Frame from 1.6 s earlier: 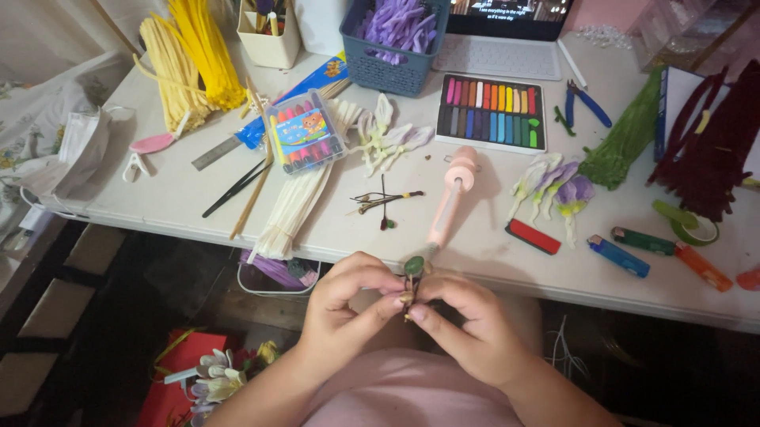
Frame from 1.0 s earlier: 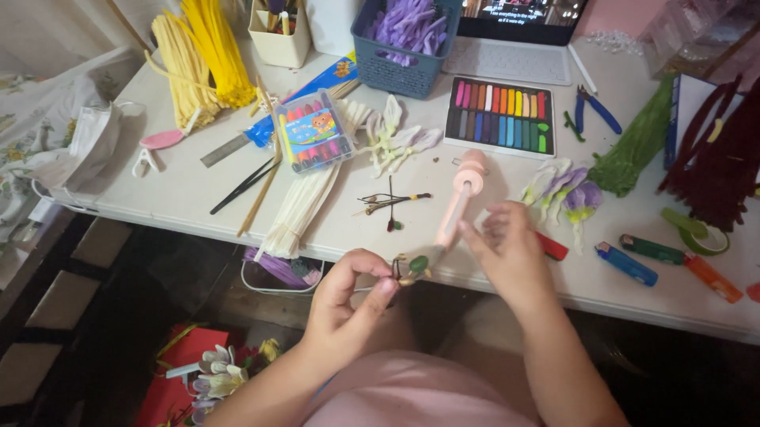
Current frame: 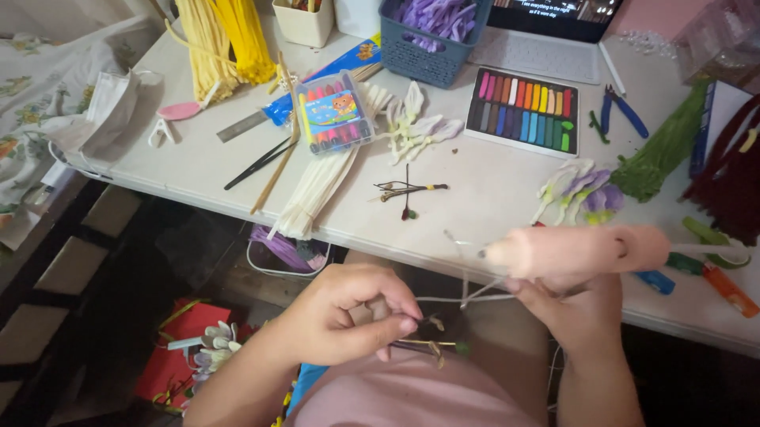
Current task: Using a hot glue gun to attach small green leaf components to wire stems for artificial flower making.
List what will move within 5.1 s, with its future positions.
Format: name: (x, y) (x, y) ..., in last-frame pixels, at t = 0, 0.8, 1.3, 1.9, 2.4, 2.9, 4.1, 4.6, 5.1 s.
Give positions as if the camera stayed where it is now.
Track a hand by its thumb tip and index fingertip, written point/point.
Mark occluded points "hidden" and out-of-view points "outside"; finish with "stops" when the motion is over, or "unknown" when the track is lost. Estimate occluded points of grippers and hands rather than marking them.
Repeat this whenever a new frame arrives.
pink hot glue gun: (576, 255) (545, 297) (543, 303) (541, 300) (535, 302) (527, 285) (503, 188) (498, 186) (476, 183)
bunch of wire stems with green leaf and tan buds: (425, 342) (423, 355) (423, 356) (425, 353) (420, 353) (417, 357) (367, 318) (354, 320) (356, 304)
left hand: (411, 325)/(410, 320) (420, 333)/(420, 330) (418, 338)/(419, 336) (416, 337)/(417, 337) (413, 337)/(413, 336) (406, 339)/(411, 335) (356, 306)/(357, 301) (343, 309)/(341, 306) (339, 298)/(345, 297)
right hand: (516, 279)/(538, 245) (443, 274)/(472, 274) (511, 299)/(551, 292) (501, 301)/(552, 293) (442, 285)/(463, 281) (507, 301)/(531, 277) (494, 241)/(501, 204) (473, 240)/(518, 205) (398, 227)/(401, 227)

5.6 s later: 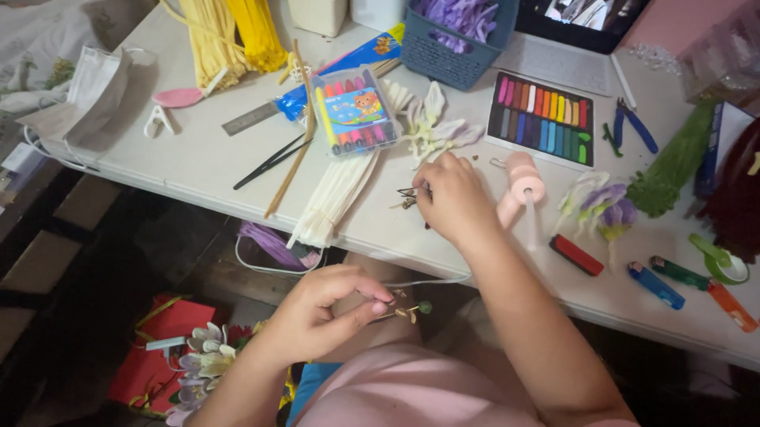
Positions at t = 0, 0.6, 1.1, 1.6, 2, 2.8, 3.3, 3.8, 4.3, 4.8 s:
bunch of wire stems with green leaf and tan buds: (400, 310) (394, 308) (399, 311) (395, 305) (399, 313) (377, 291) (438, 326) (495, 412) outside outside
tiny olive-green leaf piece: (475, 157) (475, 157) (475, 157) (475, 157) (475, 157) hidden hidden hidden (523, 388) (517, 396)
left hand: (383, 305)/(389, 301) (377, 304)/(380, 302) (380, 306)/(382, 304) (375, 302)/(377, 301) (382, 309)/(383, 306) (361, 287)/(365, 285) (417, 319)/(419, 315) (481, 391)/(485, 387) (497, 411)/(506, 405) (492, 406)/(500, 401)
right hand: (425, 189)/(417, 185) (415, 189)/(411, 188) (408, 192)/(409, 189) (440, 269)/(447, 279) (544, 130)/(544, 127) (481, 145)/(480, 150) (512, 252)/(507, 243) (525, 372)/(522, 360) (531, 398)/(531, 381) (525, 401)/(523, 387)

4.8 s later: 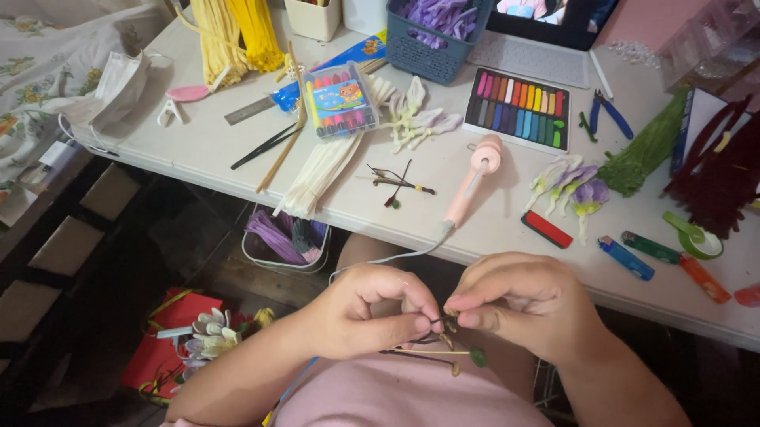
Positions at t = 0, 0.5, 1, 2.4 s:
bunch of wire stems with green leaf and tan buds: (437, 345) (438, 343) (446, 343) (443, 324)

